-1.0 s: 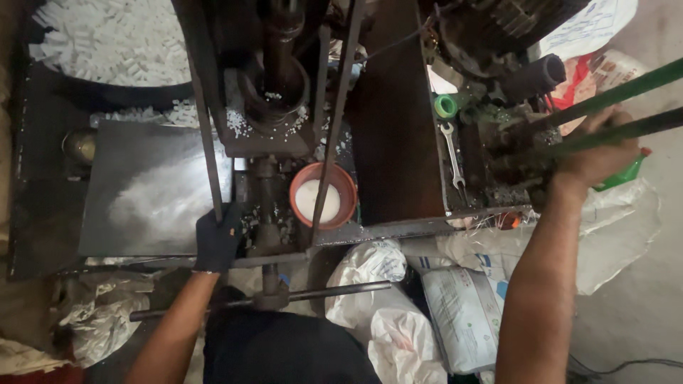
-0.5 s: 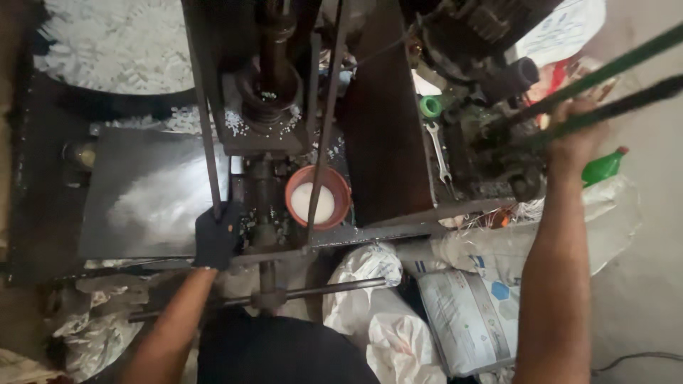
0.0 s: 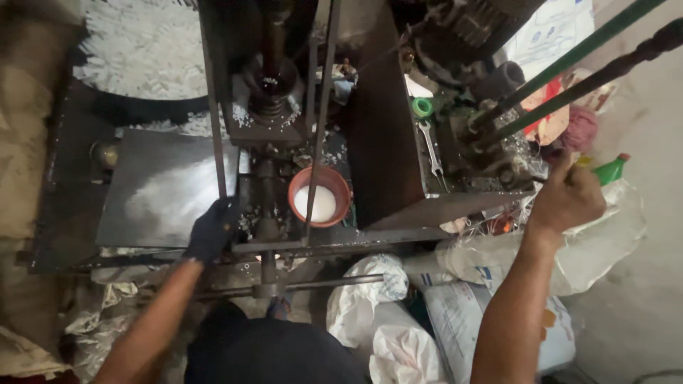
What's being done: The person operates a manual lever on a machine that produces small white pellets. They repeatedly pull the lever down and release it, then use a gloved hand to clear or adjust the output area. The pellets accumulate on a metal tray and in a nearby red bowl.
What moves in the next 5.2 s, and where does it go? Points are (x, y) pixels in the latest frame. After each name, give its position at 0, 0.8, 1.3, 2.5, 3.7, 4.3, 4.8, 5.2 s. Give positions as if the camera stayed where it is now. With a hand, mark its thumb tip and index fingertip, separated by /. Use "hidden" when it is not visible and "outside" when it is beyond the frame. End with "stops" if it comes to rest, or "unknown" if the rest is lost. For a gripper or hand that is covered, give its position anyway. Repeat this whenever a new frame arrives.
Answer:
steel T-handle bar of the clamp screw: (269, 289) (279, 292) (258, 272) (287, 284) stops
steel mold block with pins: (244, 173) (244, 173) hidden hidden (179, 179) (178, 179) (162, 178) (163, 184)
flat steel mold plate: hidden hidden hidden hidden (188, 184) (181, 182) (156, 179) (145, 187)
thin black control lever: (537, 179) (559, 158) (559, 158) (559, 158) hidden hidden hidden hidden
left hand: (231, 212)/(229, 202) (188, 302)/(189, 296) (188, 285)/(190, 277) (251, 162)/(247, 147) (177, 193)/(158, 166) (173, 192)/(158, 162) (160, 187)/(136, 166) (122, 212)/(131, 215)
right hand: (566, 154)/(565, 173) (399, 252)/(389, 263) (349, 251)/(334, 267) (293, 156)/(289, 160) (262, 157)/(269, 157) (276, 163)/(277, 159) (311, 165)/(317, 180) (169, 211)/(182, 201)

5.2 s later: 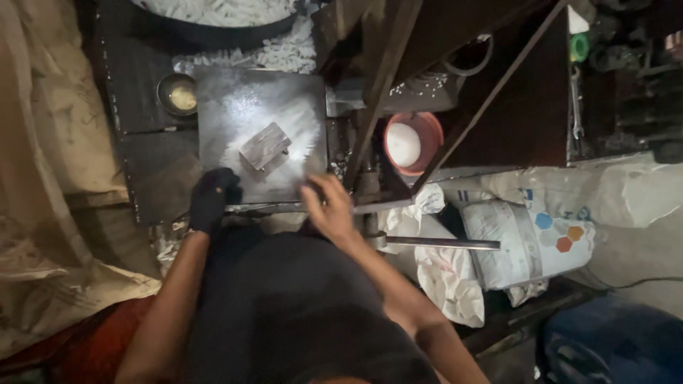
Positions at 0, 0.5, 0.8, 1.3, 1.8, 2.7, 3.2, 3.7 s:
steel mold block with pins: (264, 146) (264, 146) (264, 146) (264, 146) (272, 139) (292, 150) (307, 153) (303, 150)
flat steel mold plate: (273, 163) (284, 160) (300, 165) (341, 106) hidden hidden hidden hidden
left hand: (227, 175)/(233, 175) (242, 209)/(243, 193) (295, 185)/(289, 162) (344, 110)/(340, 98) (306, 119)/(299, 111) (298, 131)/(307, 123) (325, 176)/(322, 130) (305, 170)/(314, 129)
right hand: (306, 191)/(313, 178) (265, 175)/(300, 134) (302, 188)/(315, 155) (396, 160)/(399, 159) (402, 164)/(405, 153) (404, 157)/(406, 174) (400, 159)/(405, 173) (401, 165)/(402, 167)

